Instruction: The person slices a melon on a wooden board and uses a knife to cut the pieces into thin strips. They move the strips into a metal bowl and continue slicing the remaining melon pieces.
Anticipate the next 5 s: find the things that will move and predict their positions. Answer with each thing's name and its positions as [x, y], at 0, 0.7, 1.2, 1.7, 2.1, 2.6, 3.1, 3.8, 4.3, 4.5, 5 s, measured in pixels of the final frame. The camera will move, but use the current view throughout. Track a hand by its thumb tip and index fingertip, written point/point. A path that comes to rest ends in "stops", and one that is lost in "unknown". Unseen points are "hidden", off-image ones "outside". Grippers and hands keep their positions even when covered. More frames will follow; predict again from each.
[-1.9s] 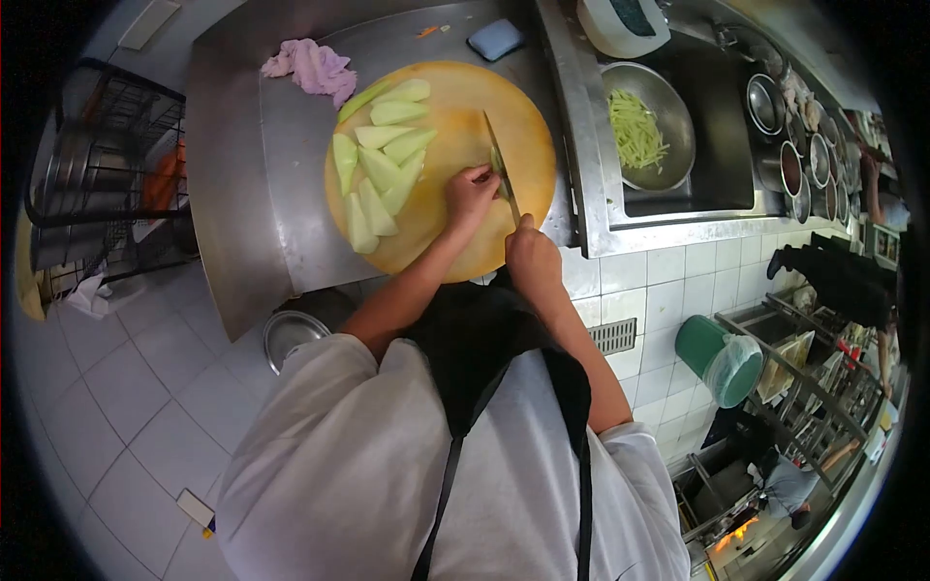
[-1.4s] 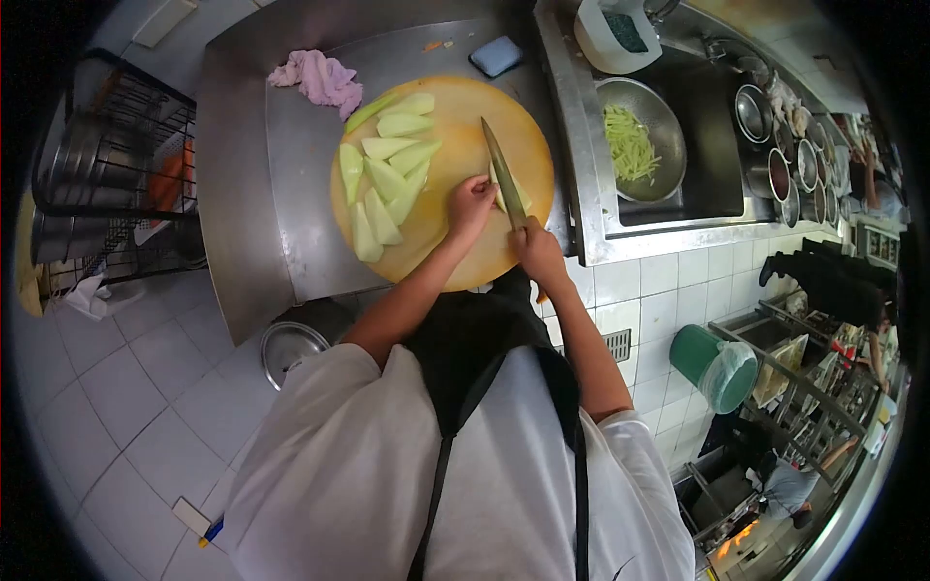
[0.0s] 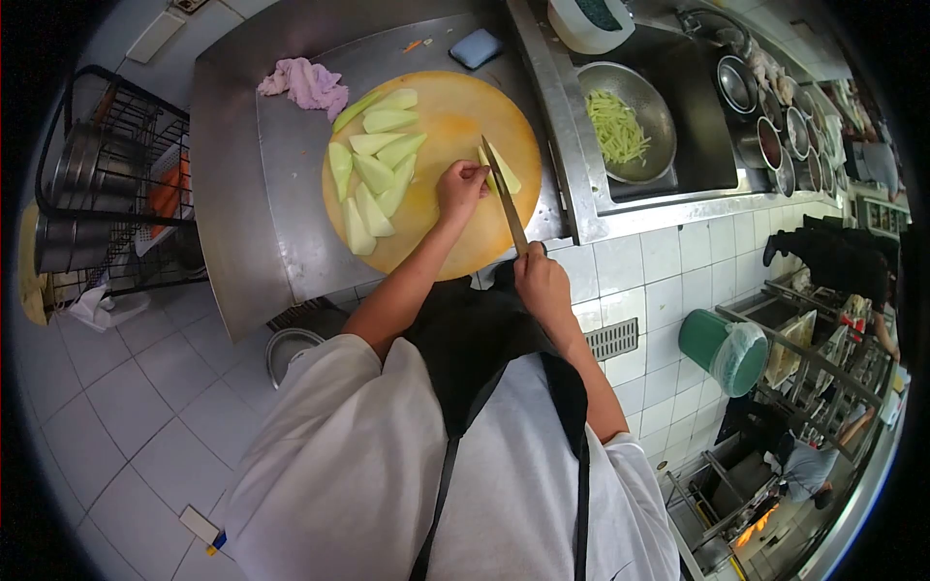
kitchen knife with orange handle: [507, 203] [504, 196] [500, 189] [494, 182] [499, 185] [513, 186] [514, 172] [527, 191] [521, 201] stops
pale green melon piece (strips): [488, 171] [489, 169] [489, 170] [488, 171] [493, 169] [495, 164] [496, 157] [509, 169] stops
left hand: [486, 166]/[481, 169] [486, 168]/[483, 170] [483, 171]/[483, 172] [483, 174]/[482, 174] [498, 175]/[484, 171] [503, 176]/[483, 166] [500, 174]/[484, 163] [513, 173]/[499, 164] [510, 194]/[508, 154] [504, 204]/[509, 163] [502, 190]/[498, 167]
right hand: [524, 258]/[531, 261] [517, 248]/[526, 248] [515, 243]/[524, 243] [505, 228]/[515, 228] [513, 226]/[520, 225] [523, 232]/[524, 234] [525, 215]/[519, 219] [538, 239]/[546, 242] [526, 244]/[533, 245] stops

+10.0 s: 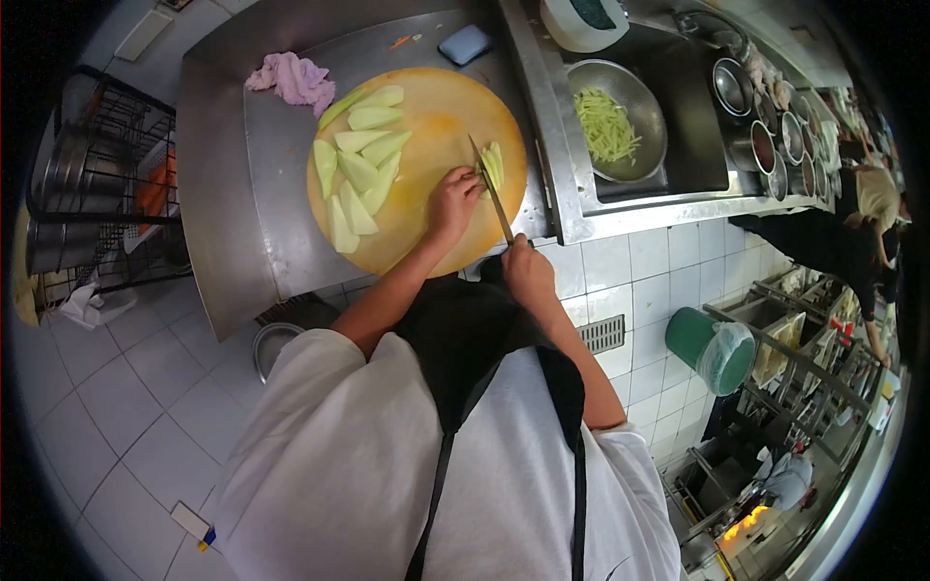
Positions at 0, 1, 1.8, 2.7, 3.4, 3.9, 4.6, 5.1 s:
kitchen knife with orange handle: [496, 200] [497, 207] [485, 201] [500, 212] [496, 214] [493, 215] [488, 205] [515, 199]
left hand: [480, 187]/[477, 175] [478, 189]/[476, 177] [473, 188]/[470, 178] [481, 196]/[476, 177] [476, 197]/[475, 181] [475, 197]/[475, 180] [468, 185]/[467, 170] [490, 199]/[497, 190]
right hand: [509, 250]/[517, 251] [511, 255]/[518, 257] [501, 248]/[510, 249] [515, 262]/[523, 264] [510, 264]/[518, 269] [505, 266]/[513, 270] [496, 259]/[506, 259] [518, 254]/[527, 254]

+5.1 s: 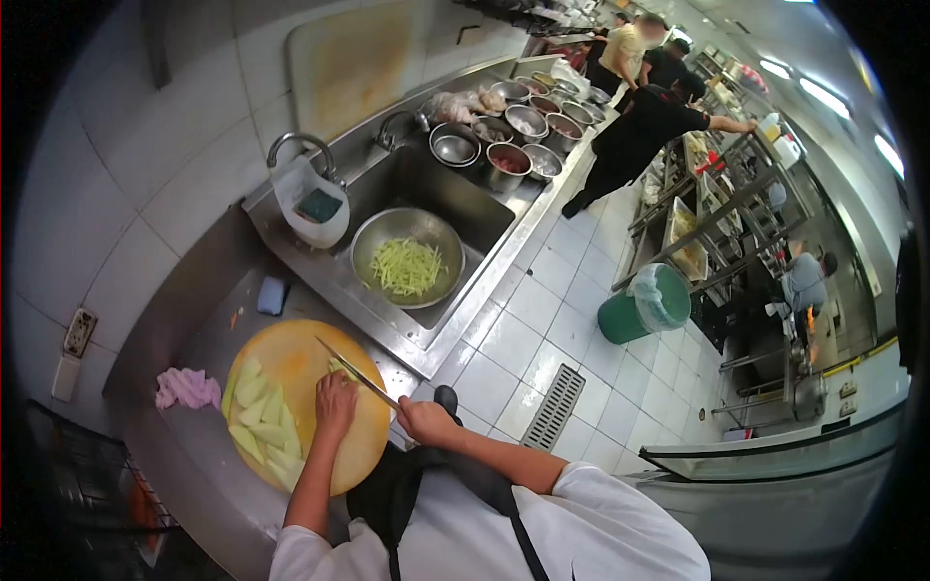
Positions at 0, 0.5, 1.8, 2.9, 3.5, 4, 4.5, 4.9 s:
kitchen knife with orange handle: [368, 382] [372, 390] [370, 407] [367, 412] [368, 411] [364, 387] [395, 382] [458, 320]
pale green melon piece (strips): [343, 369] [343, 369] [343, 369] [343, 369] [343, 369] [343, 369] [334, 372] [362, 373]
left hand: [357, 394]/[355, 385] [359, 397]/[357, 388] [338, 403]/[328, 396] [342, 411]/[339, 409] [343, 408]/[339, 403] [330, 383]/[326, 376] [371, 389]/[387, 370] [381, 272]/[390, 245]
right hand: [400, 413]/[406, 409] [402, 419]/[409, 415] [408, 430]/[415, 427] [404, 431]/[412, 428] [409, 428]/[413, 423] [396, 411]/[404, 408] [405, 398]/[412, 402] [478, 360]/[487, 360]

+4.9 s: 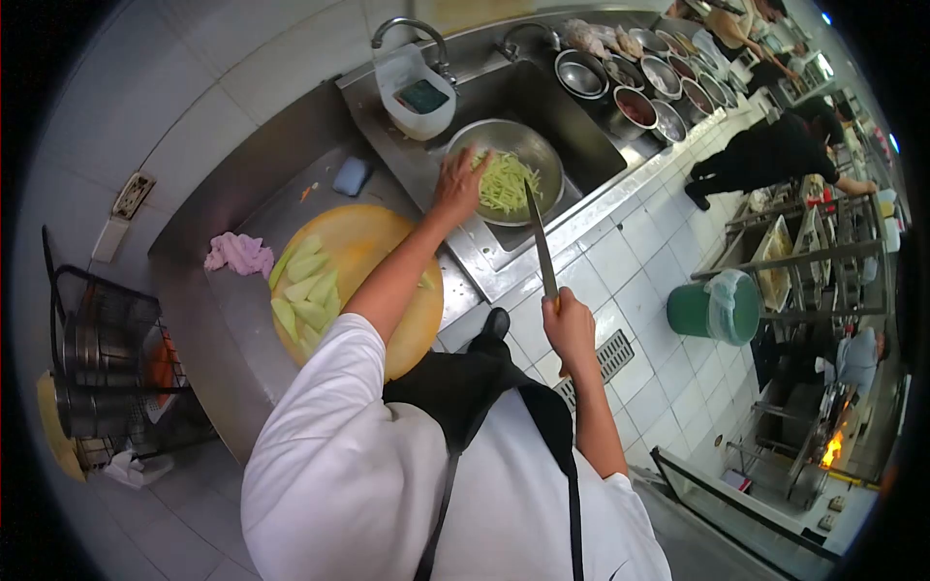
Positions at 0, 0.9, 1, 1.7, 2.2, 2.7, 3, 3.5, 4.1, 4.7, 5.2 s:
kitchen knife with orange handle: [542, 253] [451, 286] [448, 290] [471, 259] [564, 210] [454, 288] [434, 284] [453, 306] [433, 307] [433, 310] [425, 288]
pale green melon piece (strips): [424, 277] [406, 267] [409, 267] [438, 210] [493, 179] hidden hidden hidden hidden hidden hidden
pale green melon wedge: [323, 286] [323, 286] [323, 286] [323, 286] [323, 286] [323, 286] [326, 287] [330, 289] [409, 282] stops
left hand: [474, 179]/[491, 153] [410, 271]/[380, 258] [416, 268]/[388, 252] [450, 206]/[431, 202] [366, 223]/[356, 216] [310, 295]/[294, 288] [326, 290]/[321, 277] [324, 295]/[323, 281] [402, 271]/[396, 263] stops
right hand: [548, 302]/[557, 304] [477, 314]/[477, 308] [473, 320]/[472, 316] [487, 284]/[487, 282] [574, 241]/[570, 242] [472, 292]/[474, 291] [469, 319]/[471, 317] [476, 342]/[483, 336] [461, 346]/[469, 334] [460, 346]/[464, 337] [447, 332]/[454, 329]

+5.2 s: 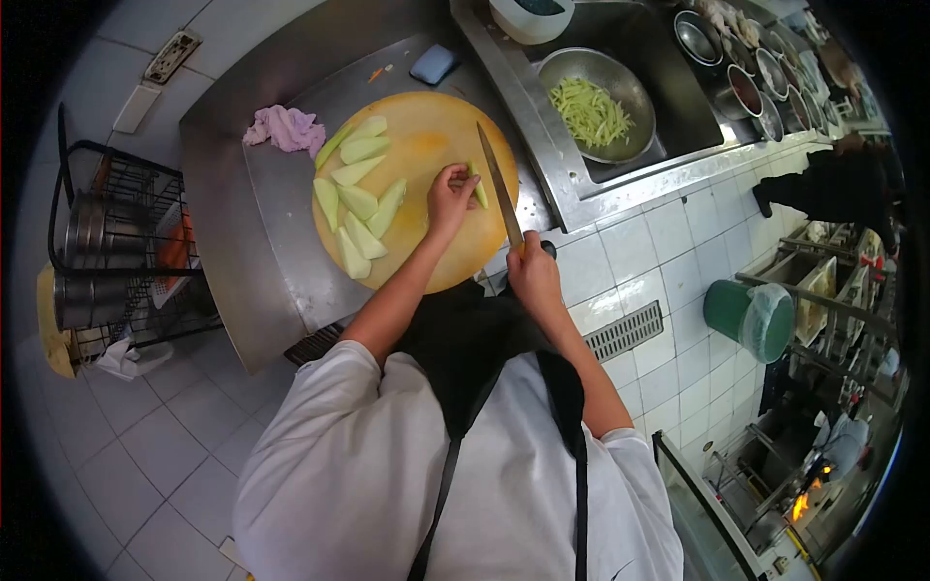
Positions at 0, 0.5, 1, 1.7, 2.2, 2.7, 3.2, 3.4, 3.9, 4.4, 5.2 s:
kitchen knife with orange handle: [503, 196] [492, 198] [483, 197] [497, 203] [492, 200] [492, 206] [477, 185] [480, 184] [490, 195] [487, 199] [482, 192]
right hand: [516, 250]/[524, 249] [506, 250]/[514, 249] [497, 255]/[508, 251] [509, 256]/[519, 253] [509, 255]/[517, 252] [512, 264]/[520, 262] [490, 237]/[500, 235] [495, 234]/[506, 232] [511, 250]/[518, 249] [506, 254]/[514, 253] [498, 240]/[507, 238]

